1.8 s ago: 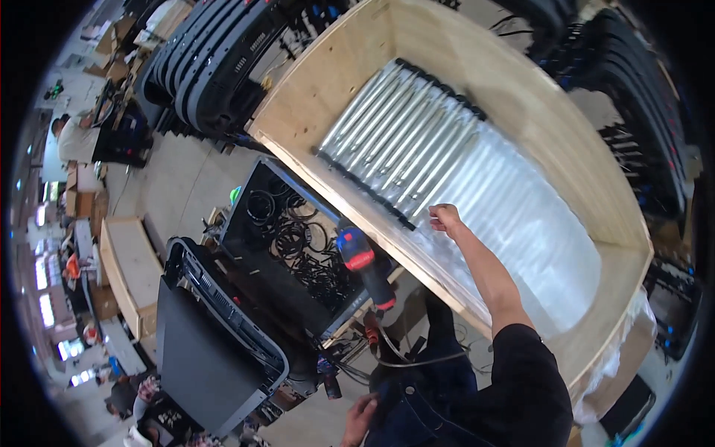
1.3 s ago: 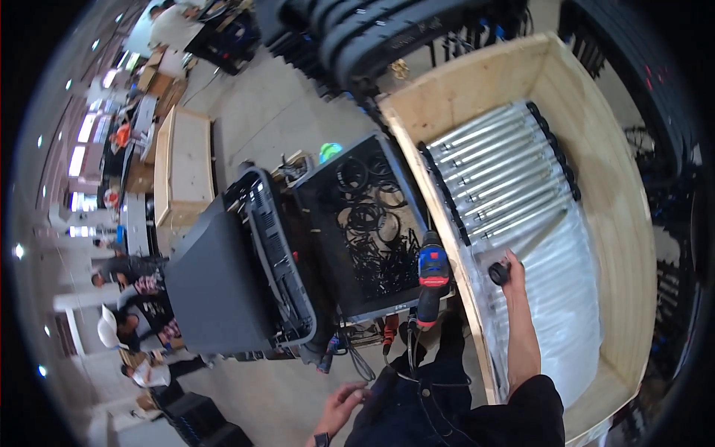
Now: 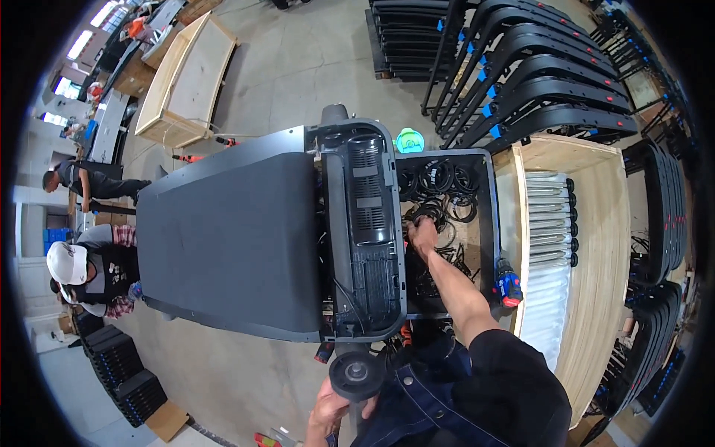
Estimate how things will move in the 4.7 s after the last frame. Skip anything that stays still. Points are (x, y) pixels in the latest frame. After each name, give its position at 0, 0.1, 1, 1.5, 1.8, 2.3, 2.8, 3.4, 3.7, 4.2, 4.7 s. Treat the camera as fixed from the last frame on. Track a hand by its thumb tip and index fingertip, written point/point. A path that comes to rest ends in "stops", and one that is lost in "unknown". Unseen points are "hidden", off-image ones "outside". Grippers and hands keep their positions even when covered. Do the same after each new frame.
silver roller with black pulley: (356, 382) (362, 376) (384, 405) (353, 389) (264, 296) (288, 122) (269, 137) (283, 135) (266, 143) (305, 136) (341, 113)
black rubber drive belt: (426, 217) (429, 213) (401, 385) (378, 363) hidden hidden hidden hidden hidden hidden hidden
left hand: (352, 393)/(372, 372) (357, 386)/(378, 366) (401, 388)/(394, 351) (370, 375)/(364, 339) (374, 252)/(360, 227) (281, 159)/(277, 155) (247, 261)/(237, 256) (324, 342)/(320, 340) (328, 336)/(327, 335) (345, 344)/(339, 344) (344, 328)/(326, 323)
right hand: (409, 222)/(417, 221) (416, 222)/(423, 223) (405, 388)/(407, 377) (388, 381)/(396, 365) (366, 251)/(378, 218) (349, 83)/(368, 95) (263, 148)/(290, 141) (277, 129)/(307, 128) (284, 124)/(316, 131) (343, 120)/(353, 127) (344, 108)/(359, 120)

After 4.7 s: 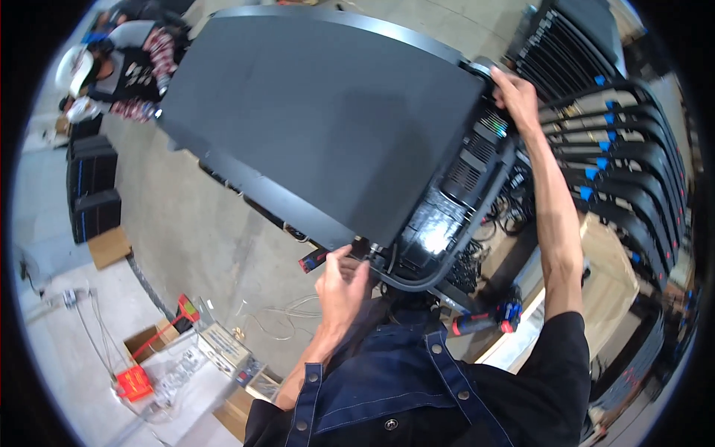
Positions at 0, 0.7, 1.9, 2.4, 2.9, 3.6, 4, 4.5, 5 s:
blue and red cordless drill with long bit: (503, 314) (503, 314) (503, 314) (503, 314) (497, 314) (434, 349) (440, 341) (449, 334) (455, 321)
left hand: (365, 264)/(349, 249) (360, 259)/(347, 256) (358, 247)/(370, 250) (356, 256)/(368, 253) (363, 256)/(367, 249) (360, 257)/(363, 249) (356, 255)/(361, 247) (357, 258)/(370, 251) (394, 220)/(406, 199)
right hand: (493, 70)/(492, 88) (444, 265)/(445, 258) (395, 279)/(396, 273) (381, 284)/(383, 273) (481, 318)/(494, 322) (415, 352)/(432, 337) (418, 345)/(427, 337) (429, 340)/(441, 327) (435, 332)/(442, 319)

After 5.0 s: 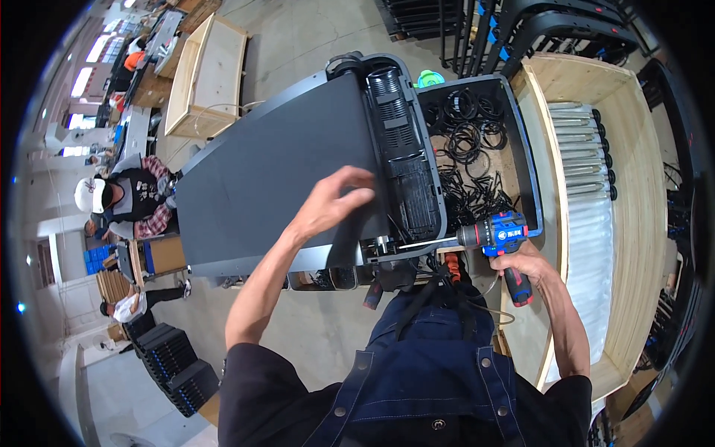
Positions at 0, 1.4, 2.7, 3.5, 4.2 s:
black treadmill deck: (307, 173) (247, 212) (161, 216) (337, 181) (329, 183)
blue and red cordless drill with long bit: (503, 239) (544, 204) stops
left hand: (368, 194)/(369, 176) (296, 272)/(282, 248) (110, 266)/(91, 239) (238, 117)/(237, 129) (223, 244)/(216, 233)
right hand: (495, 265)/(493, 250) (519, 245)/(534, 233) (252, 258)/(255, 253) (400, 309)/(396, 299) (422, 293)/(418, 284)

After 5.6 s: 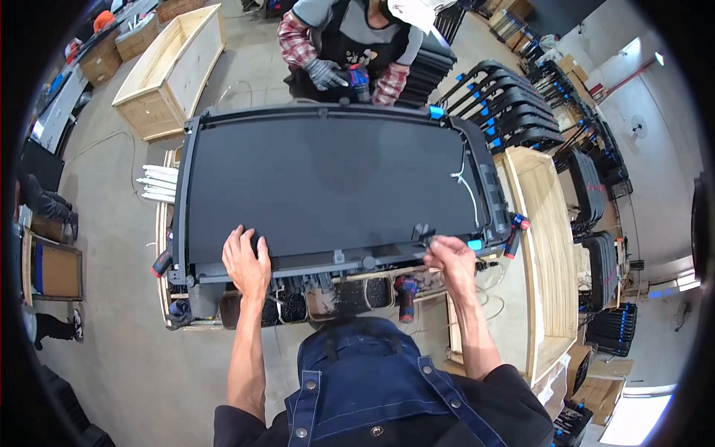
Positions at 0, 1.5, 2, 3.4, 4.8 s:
black treadmill deck: (332, 190) (353, 191) stops
blue and red cordless drill with short bit: (406, 295) (404, 294) (426, 308) (460, 281) (486, 265)
small black metal bracket: (425, 235) (414, 214) (414, 214) (414, 214) (428, 239)
black L-shaped metal bracket: (422, 231) (416, 189) (416, 189) (416, 189) hidden
left hand: (261, 240)/(252, 231) (375, 302)/(372, 295) (371, 303)/(369, 300) (410, 272)/(417, 273) (428, 236)/(421, 238)
right hand: (433, 244)/(431, 241) (408, 287)/(420, 281) (435, 312)/(431, 296) (465, 297)/(461, 286) (483, 275)/(481, 261)

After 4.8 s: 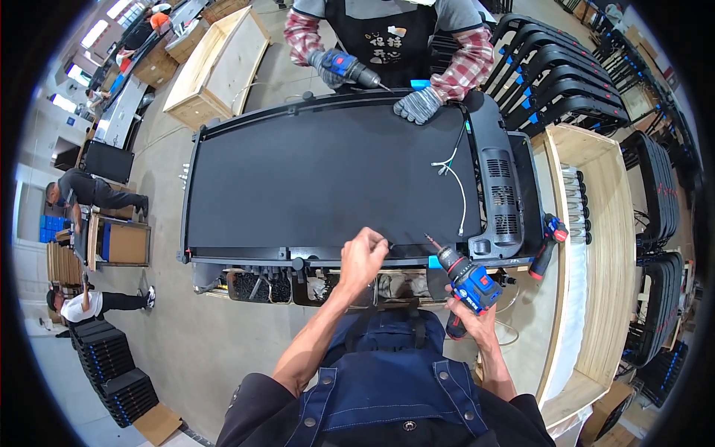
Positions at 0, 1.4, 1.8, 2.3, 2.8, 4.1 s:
blue and red cordless drill with short bit: (469, 286) (460, 255) (453, 261) (447, 252) (448, 249) (425, 301)
small black metal bracket: (388, 245) (415, 248) stops
left hand: (382, 242)/(378, 242) (415, 239)/(416, 235) (416, 242)/(416, 238) (412, 253)/(413, 246) (372, 293)/(372, 288) (361, 283)/(364, 279)
right hand: (451, 301)/(456, 281) (470, 278)/(479, 269) (465, 275)/(467, 258) (462, 262)/(459, 252) (466, 264)/(464, 251) (419, 323)/(421, 307)

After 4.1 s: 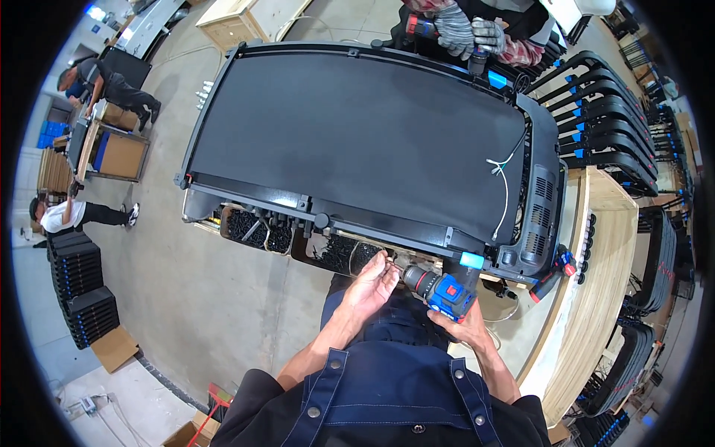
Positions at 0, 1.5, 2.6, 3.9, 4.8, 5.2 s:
black treadmill deck: (363, 145) (363, 145) (363, 145) (353, 135) (179, 189) (224, 163)
blue and red cordless drill with short bit: (442, 294) (494, 278) (480, 267) hidden hidden hidden
left hand: (380, 257)/(384, 253) (453, 259)/(469, 267) (467, 266)/(464, 242) (292, 212)/(290, 207) (79, 342)/(61, 318) (57, 310)/(41, 289)
right hand: (431, 315)/(436, 299) (489, 300)/(496, 282) (493, 284)/(488, 263) (378, 203)/(365, 204) (238, 182)/(239, 191) (191, 207)/(193, 214)

